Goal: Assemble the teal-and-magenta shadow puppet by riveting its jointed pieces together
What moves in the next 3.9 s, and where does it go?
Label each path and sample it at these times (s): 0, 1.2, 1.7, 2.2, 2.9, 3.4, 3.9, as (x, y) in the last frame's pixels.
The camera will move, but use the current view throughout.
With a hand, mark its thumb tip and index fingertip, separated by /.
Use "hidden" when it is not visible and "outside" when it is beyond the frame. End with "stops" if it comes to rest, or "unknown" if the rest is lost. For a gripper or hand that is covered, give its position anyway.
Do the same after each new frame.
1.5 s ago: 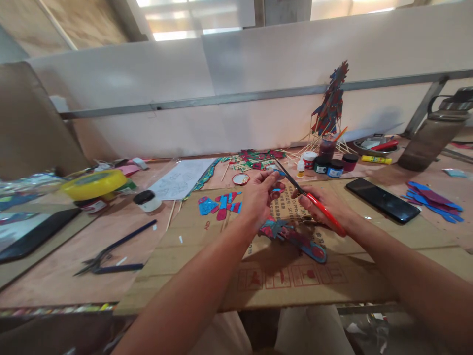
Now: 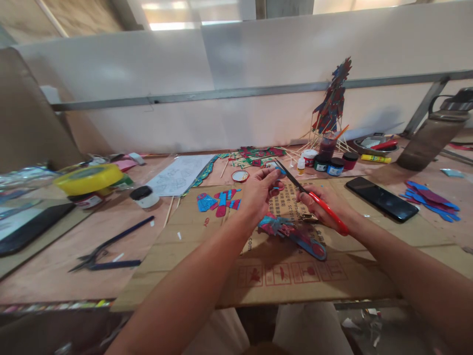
small teal puppet piece: (279, 174) (283, 176) (284, 176) (284, 176) (288, 178) stops
left hand: (284, 170)/(276, 172) (288, 172)/(281, 177) (289, 172)/(282, 177) (290, 173)/(282, 178) (292, 177)/(283, 182) stops

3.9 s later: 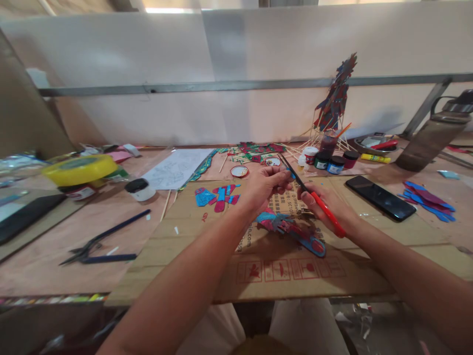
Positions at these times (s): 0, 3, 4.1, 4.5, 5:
small teal puppet piece: (291, 177) (289, 175) (289, 171) (284, 167) (283, 165)
left hand: (296, 173)/(286, 179) (292, 178)/(286, 179) (293, 177)/(285, 178) (284, 166)/(278, 170) (281, 165)/(275, 167)

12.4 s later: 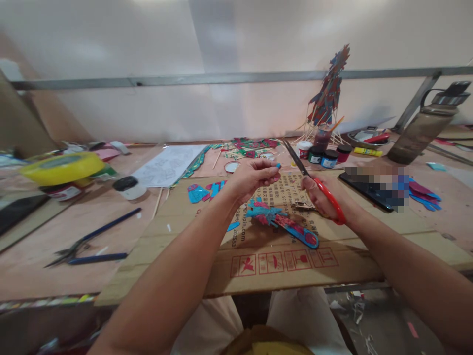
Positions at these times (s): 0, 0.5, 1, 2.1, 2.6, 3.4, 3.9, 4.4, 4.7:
red-handled scissors: (315, 181) (375, 215) (460, 262) (340, 213) (340, 213) (340, 213) (340, 212) (348, 194) (313, 190)
small teal puppet piece: (278, 167) (275, 168) (285, 172) (267, 158) (265, 156) (269, 160) (266, 157) (279, 164) (282, 166)
yellow-handled scissors: hidden hidden (431, 243) (345, 200) (345, 200) (337, 197) (336, 198) (333, 193) (332, 190)
left hand: (282, 171)/(277, 171) (281, 172)/(273, 173) (293, 181)/(283, 181) (275, 161)/(265, 163) (270, 159)/(263, 161) (273, 163)/(268, 162) (272, 164)/(265, 160) (283, 169)/(279, 164) (287, 173)/(280, 167)

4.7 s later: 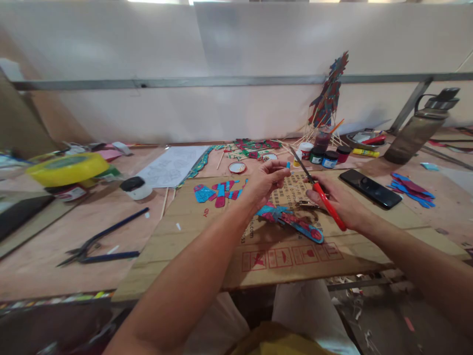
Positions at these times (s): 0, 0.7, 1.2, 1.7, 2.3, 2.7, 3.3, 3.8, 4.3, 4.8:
red-handled scissors: (317, 188) (330, 187) (324, 182) (329, 182) stops
small teal puppet piece: (288, 166) (244, 154) (247, 163) (246, 164) (240, 164) (227, 155) (222, 155) (235, 160) (222, 153) (237, 164)
metal hole punch pliers: (310, 204) (310, 204) (310, 204) (311, 193) (291, 173) (297, 174) (300, 175) (303, 167) (294, 175) (285, 175)
yellow-handled scissors: (333, 188) (330, 180) (325, 172) (328, 170) stops
left hand: (293, 172)/(286, 166) (248, 160)/(240, 157) (251, 167)/(246, 166) (251, 167)/(246, 168) (240, 161)/(239, 164) (231, 156)/(226, 161) (229, 158)/(223, 163) (238, 160)/(232, 164) (226, 155)/(220, 159) (242, 165)/(235, 164)
right hand: (305, 194)/(300, 181) (322, 185)/(322, 181) (324, 179)/(322, 176) (312, 194)/(322, 198) (296, 171)/(293, 169) (296, 179)/(300, 174) (298, 183)/(304, 173) (302, 172)/(299, 168) (297, 179)/(295, 175) (290, 183)/(287, 183)

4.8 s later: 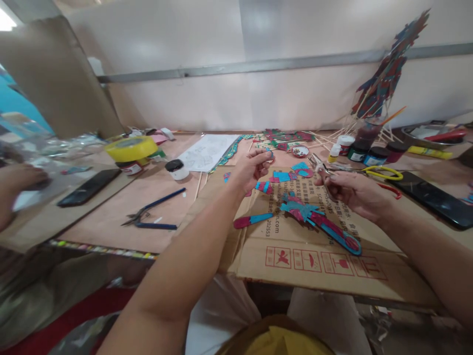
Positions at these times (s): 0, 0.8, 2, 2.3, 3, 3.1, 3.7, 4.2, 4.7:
small teal puppet piece: (269, 154) (304, 179) (314, 191) (309, 186) (298, 170) stops
metal hole punch pliers: (323, 172) (335, 164) (330, 173) (340, 167) (321, 175) stops
left hand: (275, 156)/(267, 155) (309, 185)/(302, 187) (320, 199)/(311, 198) (314, 191)/(307, 193) (299, 172)/(295, 174) (299, 172)/(295, 174) (294, 174)/(297, 178) stops
right hand: (326, 180)/(322, 181) (330, 173)/(329, 171) (325, 179)/(325, 191) (334, 171)/(328, 181) (327, 183)/(325, 184) (327, 183)/(325, 183) (330, 183)/(326, 183) (336, 184)/(322, 182) (337, 185)/(328, 190)

